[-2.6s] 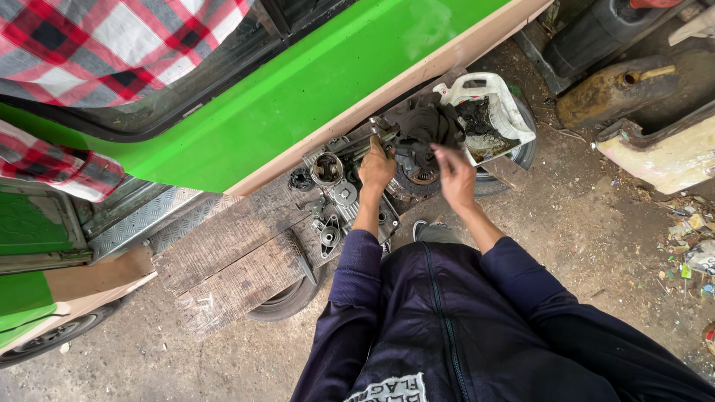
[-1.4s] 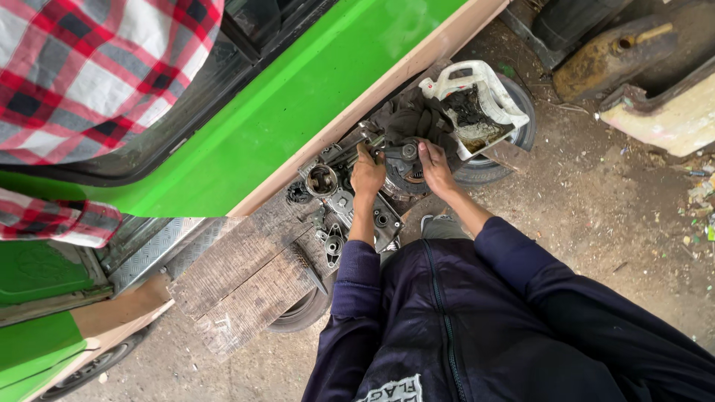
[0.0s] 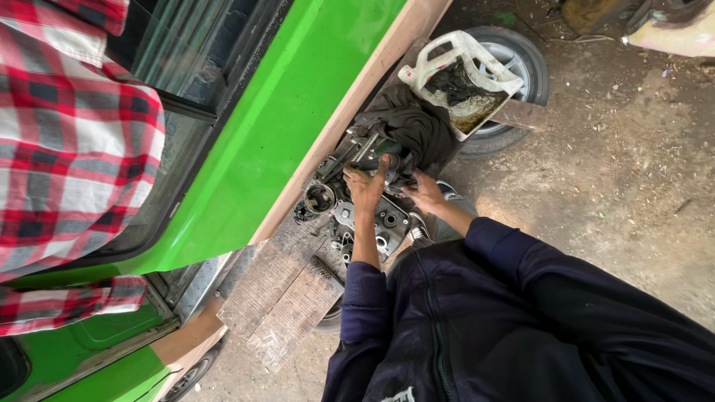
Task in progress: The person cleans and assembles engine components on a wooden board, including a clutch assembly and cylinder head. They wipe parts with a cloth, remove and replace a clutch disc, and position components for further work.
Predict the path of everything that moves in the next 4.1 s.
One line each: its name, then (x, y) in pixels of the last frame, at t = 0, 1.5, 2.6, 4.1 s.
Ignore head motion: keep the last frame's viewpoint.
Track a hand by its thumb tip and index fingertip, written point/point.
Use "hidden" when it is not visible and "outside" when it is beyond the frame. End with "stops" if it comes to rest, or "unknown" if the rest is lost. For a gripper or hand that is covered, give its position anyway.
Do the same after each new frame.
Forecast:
dark grey cloth rag: (411, 128) (413, 129) (413, 127) (401, 111)
left hand: (389, 157)/(345, 164) (390, 160)/(342, 174) (391, 157)/(345, 172) (356, 170)/(366, 169)
right hand: (398, 184)/(407, 175) (399, 183)/(406, 180) (416, 158)/(424, 152) (399, 138)/(395, 124)

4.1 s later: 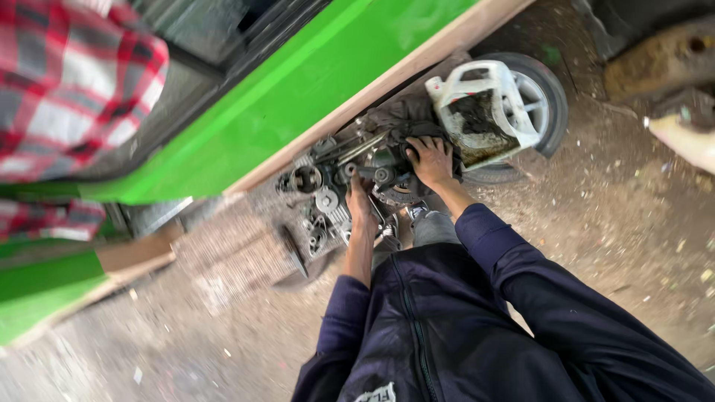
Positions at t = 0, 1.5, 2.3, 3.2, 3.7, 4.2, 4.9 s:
dark green steering gearbox with lever arm: (393, 164) (367, 171) (362, 207) (248, 230) (227, 224) (256, 239) (263, 243)
dark grey cloth rag: (416, 125) (410, 130) (413, 128) (423, 141) (432, 145) (426, 138) (430, 138)
left hand: (351, 168)/(361, 166) (356, 152)/(361, 152) (330, 222)/(362, 216) (212, 240)/(241, 226) (214, 252)/(237, 237) (254, 272)/(265, 274) (254, 266)/(273, 271)
right hand: (405, 149)/(406, 134) (401, 168)/(381, 156) (414, 166)/(410, 159) (456, 171)/(456, 165) (481, 181)/(482, 174) (461, 167)/(467, 159) (476, 178)/(478, 171)

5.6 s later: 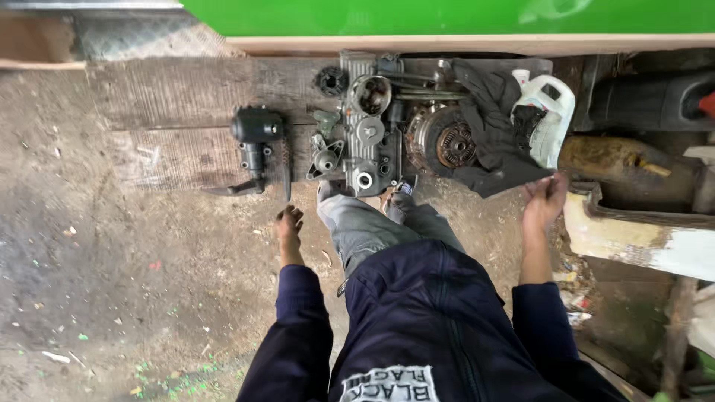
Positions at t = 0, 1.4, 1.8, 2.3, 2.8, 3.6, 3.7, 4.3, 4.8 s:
dark grey cloth rag: (494, 134) (502, 104) (503, 99) (505, 98) (498, 107) (510, 104) (509, 104) (498, 103) (503, 101)
left hand: (288, 195)/(292, 196) (432, 159)/(416, 170) (435, 162)/(417, 176) (437, 164)/(422, 175) (435, 162)/(423, 173) (449, 159)/(441, 132) (439, 160)/(440, 131) (429, 143)/(379, 133) (431, 144)/(380, 136)
right hand: (546, 172)/(551, 166) (441, 131)/(431, 117) (432, 124)/(420, 117) (439, 129)/(425, 122) (449, 139)/(439, 129) (515, 135)/(518, 125) (508, 136)/(511, 125) (454, 140)/(443, 126) (454, 126)/(444, 116)

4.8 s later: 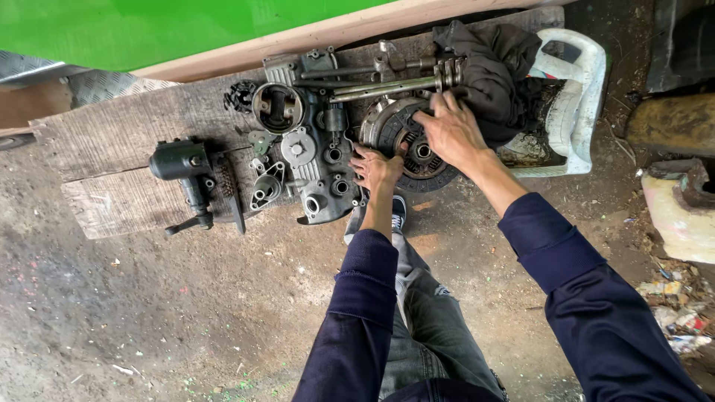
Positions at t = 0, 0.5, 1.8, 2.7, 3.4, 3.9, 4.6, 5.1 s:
dark grey cloth rag: (489, 78) (486, 81) (491, 89) (489, 87) (485, 98) (481, 119) (480, 127) (485, 124)
left hand: (408, 147)/(348, 146) (411, 145)/(351, 147) (406, 143)/(347, 143) (404, 138)/(342, 141) (404, 135)/(339, 137) (405, 142)/(340, 142) (405, 141)/(335, 136) (404, 145)/(336, 132)
right hand: (429, 122)/(415, 110) (425, 132)/(407, 121) (453, 144)/(459, 142) (410, 114)/(396, 103) (438, 160)/(437, 150) (438, 198)/(427, 182) (421, 202)/(405, 185) (450, 200)/(452, 187)

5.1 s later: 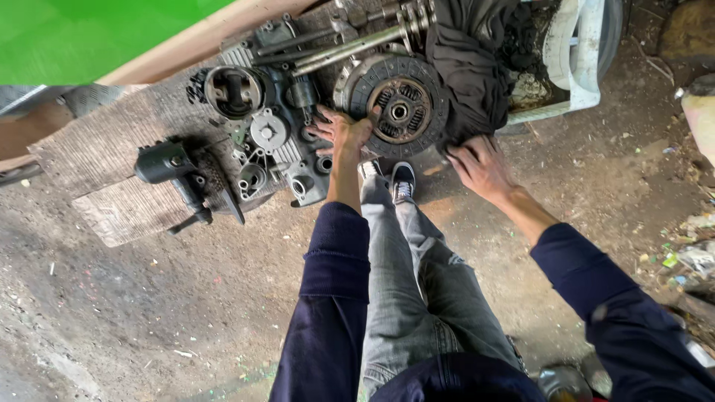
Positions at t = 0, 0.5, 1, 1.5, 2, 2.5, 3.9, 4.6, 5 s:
dark grey cloth rag: (471, 69) (472, 43) (464, 41) (470, 35) (470, 37) (465, 34) (460, 39) (468, 44) (477, 65)
round clutch friction disc: (400, 112) (398, 112) (400, 106) (401, 110) (395, 111) (391, 107) (276, 201) (128, 207) (137, 198)
left hand: (386, 108)/(314, 107) (383, 110)/(315, 110) (387, 100)/(317, 107) (391, 134)/(352, 127) (408, 121)/(341, 121) (436, 129)/(342, 106) (284, 204)/(278, 202) (181, 191)/(112, 212) (173, 172)/(123, 211)
right hand: (444, 159)/(444, 146) (427, 60)/(439, 58) (430, 116)/(437, 107) (444, 114)/(457, 99) (440, 109)/(460, 95) (426, 106)/(442, 95) (444, 75)/(445, 72) (478, 97)/(505, 72) (472, 167)/(469, 145)

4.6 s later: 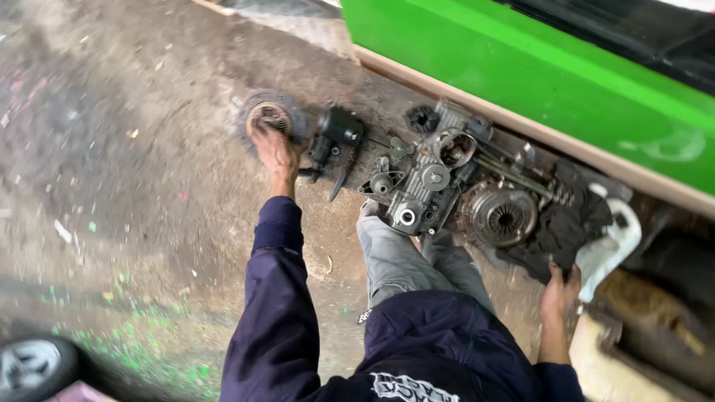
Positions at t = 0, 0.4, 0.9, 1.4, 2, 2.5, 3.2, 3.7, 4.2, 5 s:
left hand: (312, 144)/(249, 114) (306, 121)/(242, 113) (293, 123)/(268, 120) (407, 225)/(403, 213) (398, 247)/(395, 236) (447, 234)/(440, 221) (464, 210)/(443, 202) (462, 202)/(443, 194) (462, 207)/(439, 200) (467, 207)/(446, 199)
right hand: (549, 255)/(566, 251) (514, 287)/(520, 273) (487, 253)/(489, 229) (477, 233)/(481, 207) (475, 204)/(461, 192) (492, 196)/(491, 191) (504, 195)/(503, 182) (486, 222)/(474, 201) (472, 233)/(471, 213) (487, 219)/(487, 194)

